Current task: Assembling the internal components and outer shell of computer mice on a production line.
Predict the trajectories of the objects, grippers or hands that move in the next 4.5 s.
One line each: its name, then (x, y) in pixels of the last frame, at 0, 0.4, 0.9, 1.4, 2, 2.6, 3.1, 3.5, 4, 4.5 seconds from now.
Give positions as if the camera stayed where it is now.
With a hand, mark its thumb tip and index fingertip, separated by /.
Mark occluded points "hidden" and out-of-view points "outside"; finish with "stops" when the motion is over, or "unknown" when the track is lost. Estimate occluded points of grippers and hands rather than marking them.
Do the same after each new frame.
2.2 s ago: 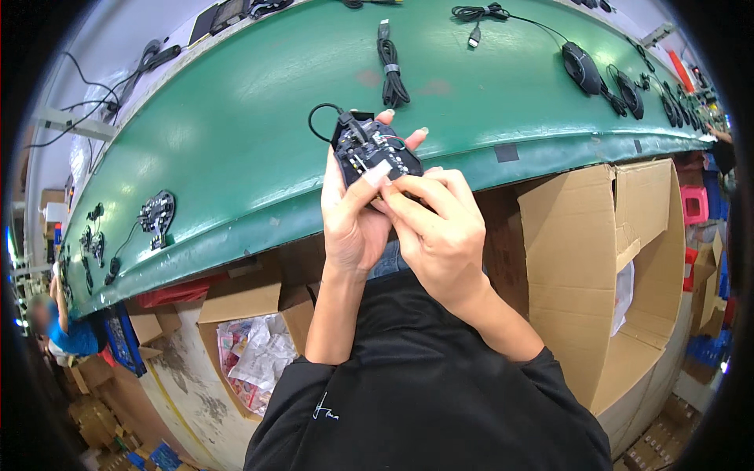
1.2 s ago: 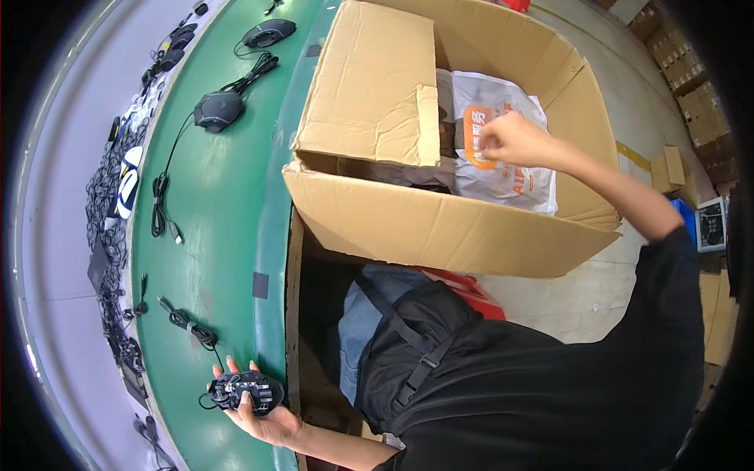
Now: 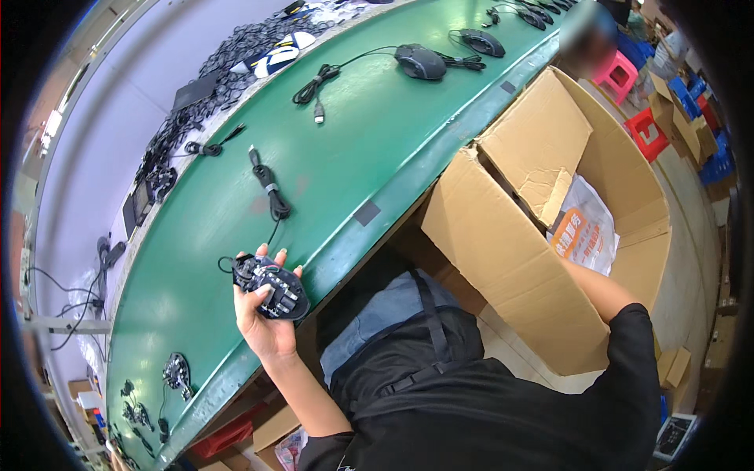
wired mouse base with circuit board: (271, 287) (275, 277) (274, 281) (295, 302) (264, 316) (257, 330) (258, 323) (261, 323) (261, 328) (248, 333)
black mouse top shell: hidden hidden hidden (468, 264) (225, 322) (280, 295) (239, 300) (249, 284) (225, 312) (225, 312)
left hand: (266, 291)/(244, 253) (241, 279)/(241, 246) (244, 282)/(243, 245) (279, 309)/(263, 250) (240, 315)/(231, 273) (235, 317)/(236, 285) (213, 315)/(226, 280) (215, 318)/(225, 277) (215, 321)/(233, 286) (247, 323)/(230, 297)
right hand: (505, 240)/(509, 232) (517, 227)/(515, 222) (569, 201)/(560, 203) (510, 208)/(493, 195) (307, 316)/(245, 278) (328, 293)/(298, 243) (273, 285)/(261, 238) (272, 269)/(270, 225) (268, 311)/(256, 303) (271, 336)/(263, 328)

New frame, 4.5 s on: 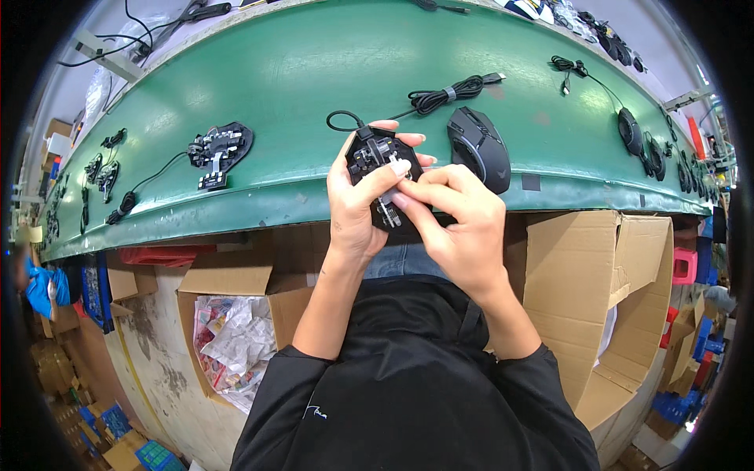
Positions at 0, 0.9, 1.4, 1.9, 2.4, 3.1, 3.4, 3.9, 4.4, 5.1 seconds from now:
wired mouse base with circuit board: (384, 174) (383, 181) (390, 191) (392, 190) (374, 214) (386, 199) (385, 193) (381, 187) (376, 199) (367, 188)
black mouse top shell: (478, 148) (379, 174) (379, 184) (378, 182) (367, 190) (394, 178) (388, 170) (379, 170) (383, 179) (358, 165)
left hand: (403, 165)/(394, 126) (331, 128)/(397, 108) (333, 140)/(383, 108) (374, 160)/(387, 108) (296, 176)/(352, 151) (372, 200)/(356, 141) (375, 192)/(347, 144) (389, 196)/(376, 143) (365, 196)/(349, 142) (340, 145)/(348, 105)
right hand: (407, 198)/(411, 183) (388, 203)/(403, 142) (398, 222)/(413, 157) (381, 220)/(424, 147) (395, 246)/(416, 177) (385, 221)/(425, 152) (391, 205)/(413, 141) (417, 195)/(428, 177) (383, 215)/(414, 169) (400, 193)/(402, 149)

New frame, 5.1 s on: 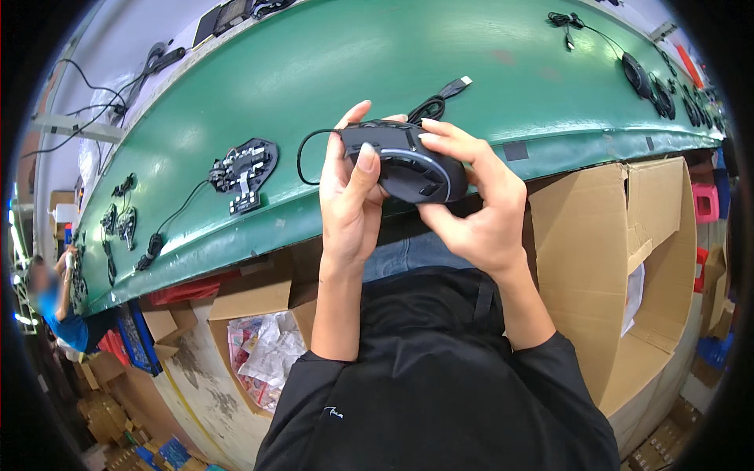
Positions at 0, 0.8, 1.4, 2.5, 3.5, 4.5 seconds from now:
wired mouse base with circuit board: (403, 179) (397, 186) (391, 186) (385, 184) (369, 187) (363, 221)
black mouse top shell: (403, 158) (395, 166) (391, 168) (385, 170) (368, 175) (365, 205)
left hand: (370, 142)/(362, 102) (377, 147)/(364, 115) (380, 154)/(363, 118) (377, 163)/(361, 118) (346, 165)/(344, 113) (324, 208)/(343, 137)
right hand: (435, 178)/(431, 135) (431, 186)/(428, 142) (416, 182)/(425, 138) (383, 192)/(409, 139) (388, 211)/(378, 165) (374, 265)/(396, 183)

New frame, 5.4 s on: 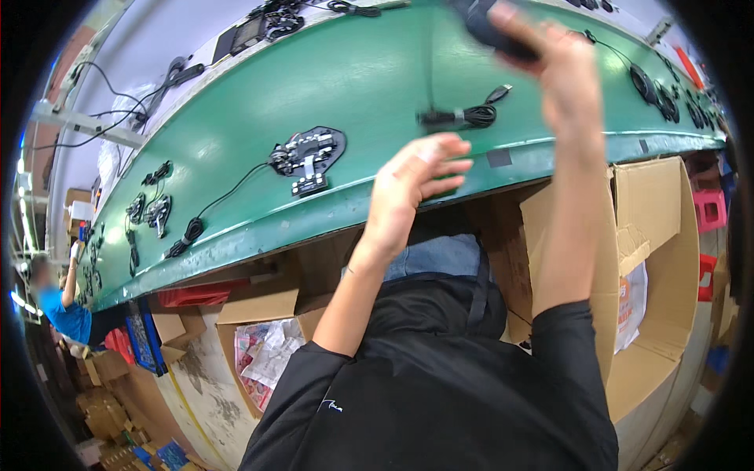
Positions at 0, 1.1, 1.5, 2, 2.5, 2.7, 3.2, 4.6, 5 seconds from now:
wired mouse base with circuit board: (495, 31) (563, 96) stops
black mouse top shell: (495, 25) (563, 94) stops
wired mouse base with circuit board: (309, 152) (287, 156) (271, 193) (267, 199) (258, 205) (251, 208) (237, 208) (258, 209) (323, 194)
left hand: (429, 144)/(457, 139) (311, 179)/(313, 171) (296, 175)/(324, 170) (294, 180)/(284, 140) (302, 193)/(279, 150) (297, 194)/(276, 149) (286, 213)/(274, 148) (283, 205)/(274, 159) (317, 178)/(299, 144)
right hand: (505, 21)/(505, 16) (324, 169)/(325, 154) (326, 158)/(325, 158) (324, 166)/(324, 154) (320, 191)/(318, 170) (319, 202)/(313, 184) (308, 212)/(297, 192) (304, 209)/(309, 193) (327, 210)/(328, 200)

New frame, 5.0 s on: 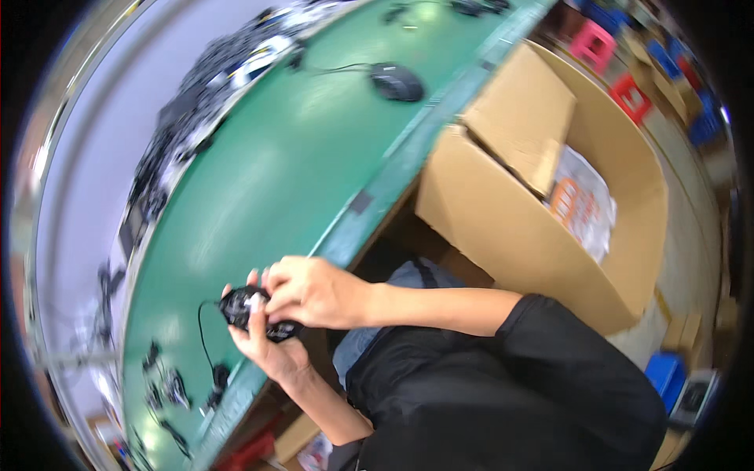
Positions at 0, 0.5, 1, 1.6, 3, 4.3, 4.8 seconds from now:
wired mouse base with circuit board: (257, 312) (232, 310) (217, 319) (230, 320) (255, 304) (291, 288) (304, 294)
black mouse top shell: hidden hidden (560, 114) (488, 115) (271, 204) (296, 276) (311, 280)
large cardboard box: (544, 188) (544, 188) (563, 162) (546, 173) stops
left hand: (256, 300)/(229, 283) (228, 298)/(206, 279) (213, 302)/(197, 284) (223, 311)/(204, 288) (243, 300)/(227, 276) (254, 294)/(253, 252) (301, 293)/(265, 261)
right hand: (279, 318)/(274, 310) (562, 196)/(555, 201) (554, 76)/(523, 54) (491, 128)/(501, 111) (281, 210)/(257, 205) (307, 299)/(264, 266) (327, 305)/(275, 258)

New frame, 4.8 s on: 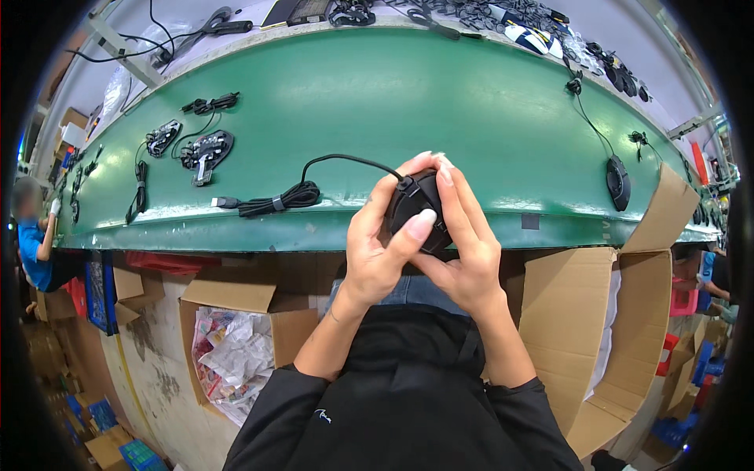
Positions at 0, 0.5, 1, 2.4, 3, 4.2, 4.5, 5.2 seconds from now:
wired mouse base with circuit board: (416, 217) (415, 227) (403, 229) (409, 297) (421, 247) (387, 98) (341, 39) outside
black mouse top shell: (421, 211) (420, 213) (406, 213) (412, 266) (420, 223) (383, 178) (361, 145) (404, 45)
left hand: (427, 216)/(421, 154) (369, 181)/(404, 166) (337, 191)/(375, 168) (399, 303)/(404, 217) (407, 252)/(369, 200) (350, 82)/(369, 83) (326, 19)/(334, 8) unknown
right hand: (405, 242)/(437, 165) (428, 252)/(449, 201) (416, 265)/(439, 197) (473, 280)/(434, 264) (439, 260)/(459, 219) (422, 130)/(430, 91) (402, 87)/(416, 40) (442, 34)/(432, 10)

